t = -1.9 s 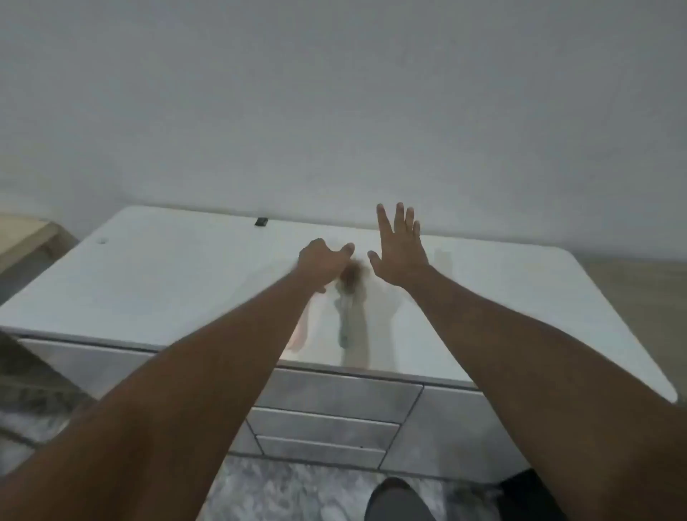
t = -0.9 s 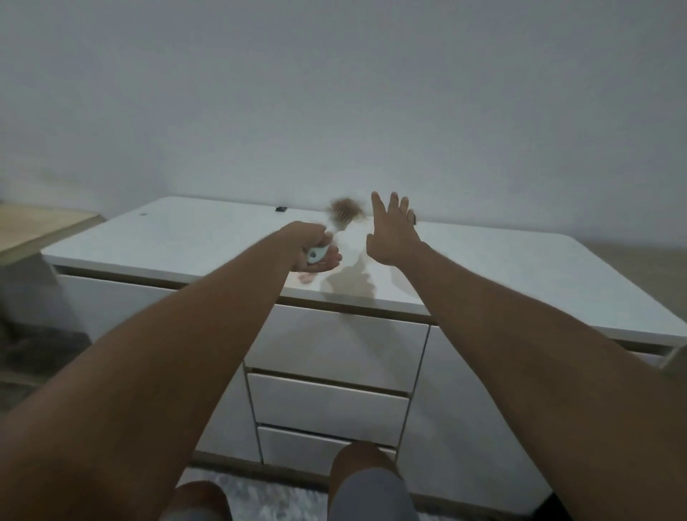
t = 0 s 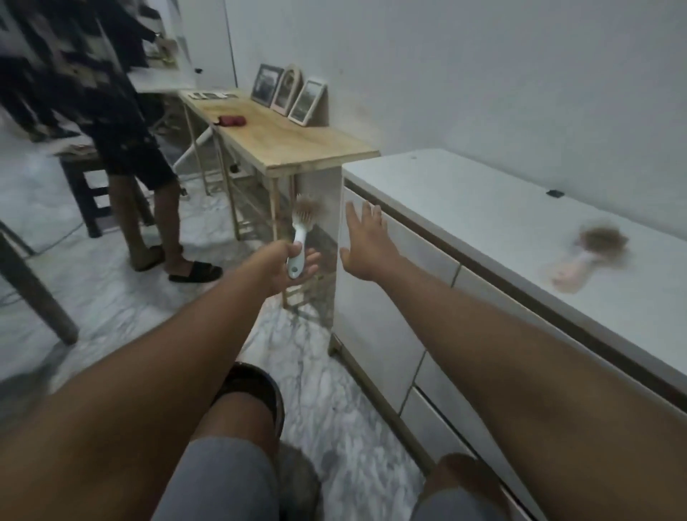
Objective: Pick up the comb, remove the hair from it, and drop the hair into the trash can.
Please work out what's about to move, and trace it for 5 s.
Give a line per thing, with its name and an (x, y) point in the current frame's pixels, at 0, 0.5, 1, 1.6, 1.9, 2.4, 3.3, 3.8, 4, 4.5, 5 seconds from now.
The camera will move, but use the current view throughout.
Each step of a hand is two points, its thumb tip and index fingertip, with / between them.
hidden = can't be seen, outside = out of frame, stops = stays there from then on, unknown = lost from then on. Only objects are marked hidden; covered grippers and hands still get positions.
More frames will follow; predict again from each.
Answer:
mint green hairbrush: (301, 236) (203, 321) (186, 354) (180, 395) (164, 402) (156, 436) (168, 410) (171, 411) (187, 412) (185, 421) (181, 418)
left hand: (303, 250)/(315, 255) (204, 333)/(217, 335) (188, 368)/(195, 365) (181, 410)/(190, 405) (166, 414)/(171, 416) (167, 451)/(171, 447) (174, 425)/(179, 418) (171, 417)/(180, 418) (188, 424)/(194, 424) (187, 439)/(192, 434) (181, 437)/(188, 429)
right hand: (344, 248)/(354, 200) (241, 318)/(245, 278) (221, 347)/(224, 310) (202, 373)/(201, 352) (189, 373)/(189, 371) (232, 373)/(228, 376) (204, 403)/(207, 407) (212, 409)/(218, 391) (198, 380)/(214, 369) (215, 356)/(214, 360) (226, 411)/(233, 404)

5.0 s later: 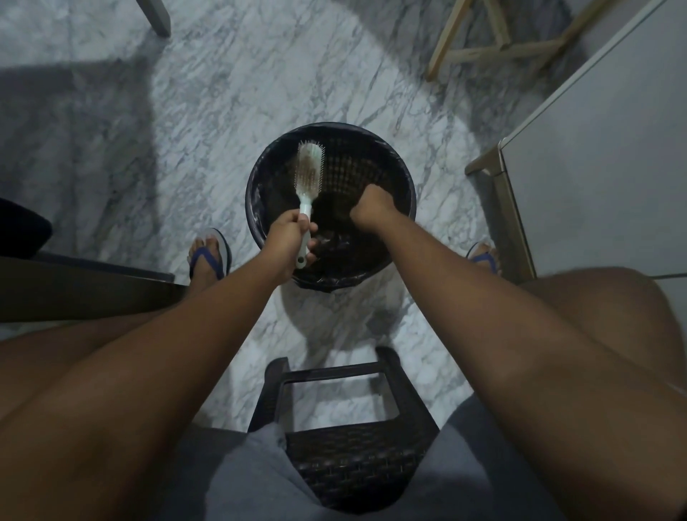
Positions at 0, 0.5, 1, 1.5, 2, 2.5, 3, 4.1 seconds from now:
mint green hairbrush: (306, 202) (320, 206) (301, 216) (309, 209) (315, 208) (304, 205) (316, 203) (316, 209)
left hand: (304, 225)/(313, 220) (314, 224)/(321, 215) (302, 238)/(310, 231) (307, 227)/(315, 221) (313, 225)/(321, 222) (302, 225)/(310, 219) (315, 223)/(321, 215) (315, 226)/(328, 221)
right hand: (357, 212)/(364, 205) (332, 148)/(334, 148) (382, 64)/(378, 76) (339, 184)/(361, 163) (344, 160)/(343, 164) (370, 211)/(375, 202) (316, 174)/(326, 161) (379, 118)/(371, 123)

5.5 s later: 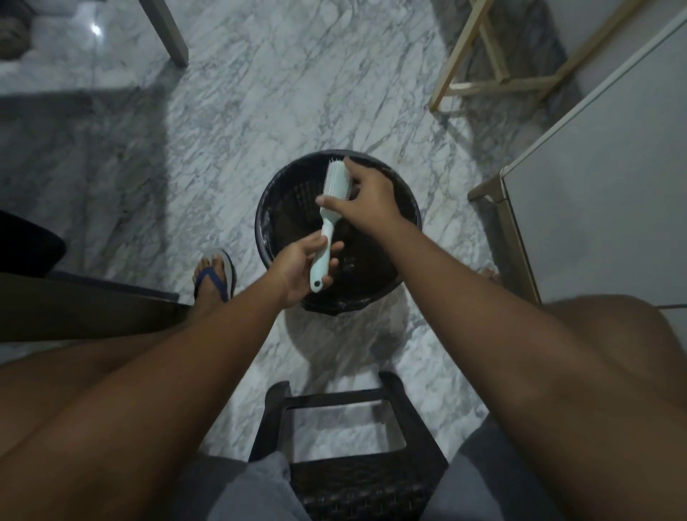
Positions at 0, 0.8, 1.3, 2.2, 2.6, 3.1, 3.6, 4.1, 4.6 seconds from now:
left hand: (327, 240)/(333, 228) (320, 250)/(331, 244) (319, 247)/(330, 243) (326, 253)/(336, 238) (324, 254)/(336, 250) (325, 251)/(334, 240) stops
right hand: (320, 198)/(348, 165) (376, 170)/(370, 173) (353, 187)/(348, 196) (340, 187)/(354, 173) (356, 167)/(355, 173) (319, 209)/(355, 166) (346, 184)/(351, 186) (344, 217)/(343, 194) (358, 180)/(361, 181)

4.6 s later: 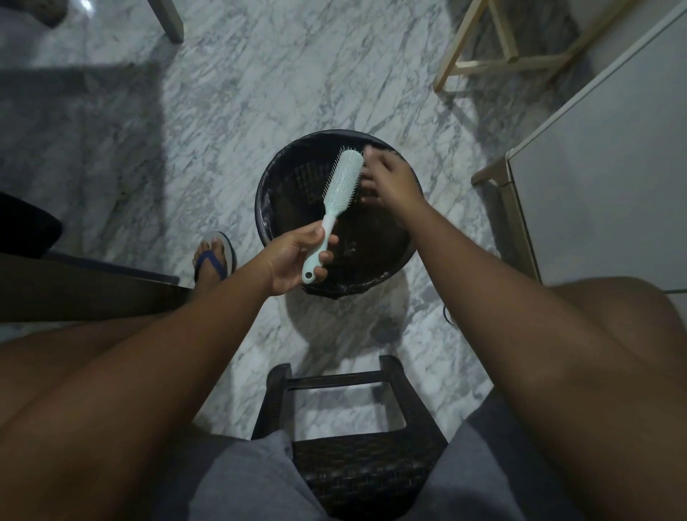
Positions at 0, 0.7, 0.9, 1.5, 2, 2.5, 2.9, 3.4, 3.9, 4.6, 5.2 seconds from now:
mint green hairbrush: (332, 214) (338, 217) (325, 215) (333, 206) (324, 229) (322, 223) (332, 225) (332, 219) (329, 220) (319, 211) (333, 223)
left hand: (327, 234)/(338, 224) (332, 243)/(344, 228) (323, 237)/(337, 225) (330, 232)/(345, 216) (319, 255)/(334, 241) (315, 253)/(335, 239) (327, 250)/(342, 236) (331, 243)/(343, 229) (332, 245)/(342, 227) (318, 221)/(332, 217) (326, 247)/(333, 242)
right hand: (362, 158)/(364, 159) (357, 145)/(354, 164) (376, 158)/(363, 163) (352, 160)/(352, 166) (372, 222)/(371, 217) (346, 194)/(354, 181) (320, 195)/(348, 168) (365, 143)/(359, 164) (339, 178)/(347, 176) (361, 173)/(378, 139) (358, 218)/(371, 184)

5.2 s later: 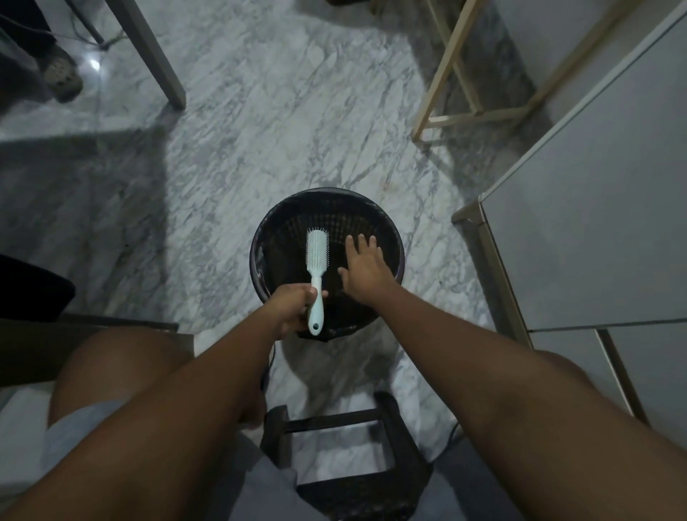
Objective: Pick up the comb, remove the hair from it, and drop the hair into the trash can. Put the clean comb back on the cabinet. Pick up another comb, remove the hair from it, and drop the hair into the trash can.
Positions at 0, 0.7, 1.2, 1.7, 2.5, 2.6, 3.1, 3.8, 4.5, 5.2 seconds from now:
mint green hairbrush: (317, 279) (417, 128) hidden hidden hidden hidden hidden hidden hidden hidden
pink hairbrush: hidden hidden outside outside outside outside outside outside (363, 89) (305, 263)
left hand: (314, 295)/(321, 290) (376, 192)/(384, 195) outside unknown
right hand: (342, 267)/(353, 236) (442, 169)/(459, 107) outside unknown

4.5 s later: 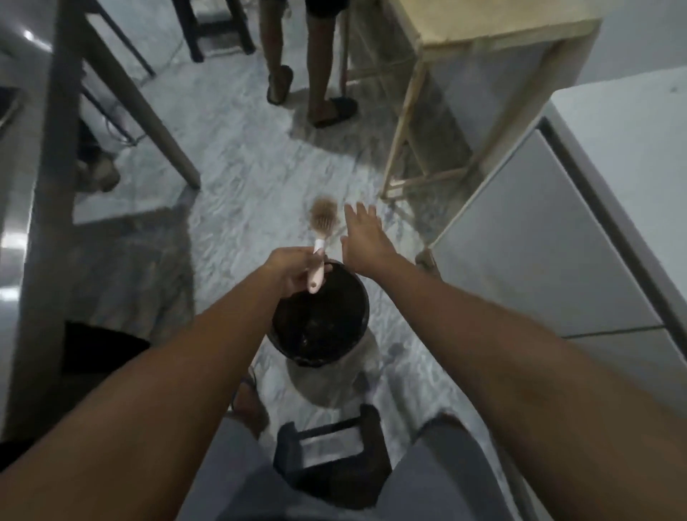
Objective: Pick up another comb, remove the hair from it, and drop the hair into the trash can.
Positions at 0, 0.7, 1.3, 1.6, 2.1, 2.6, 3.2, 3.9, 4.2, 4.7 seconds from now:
pink hairbrush: (320, 245) (300, 317) (306, 317) (306, 318) (303, 322) (306, 321) (306, 313) (298, 314) (308, 316) (304, 323)
left hand: (325, 258)/(324, 258) (304, 331)/(304, 328) (308, 333)/(307, 326) (309, 330)/(307, 325) (303, 331)/(310, 328) (307, 331)/(313, 328) (306, 321)/(312, 320) (298, 323)/(305, 321) (307, 327)/(313, 320) (303, 331)/(310, 330)
right hand: (348, 238)/(351, 204) (316, 309)/(316, 283) (319, 308)/(315, 293) (320, 307)/(318, 300) (331, 298)/(327, 297) (328, 309)/(330, 286) (323, 285)/(321, 285) (324, 305)/(333, 282) (313, 286)/(317, 277) (331, 255)/(328, 256)

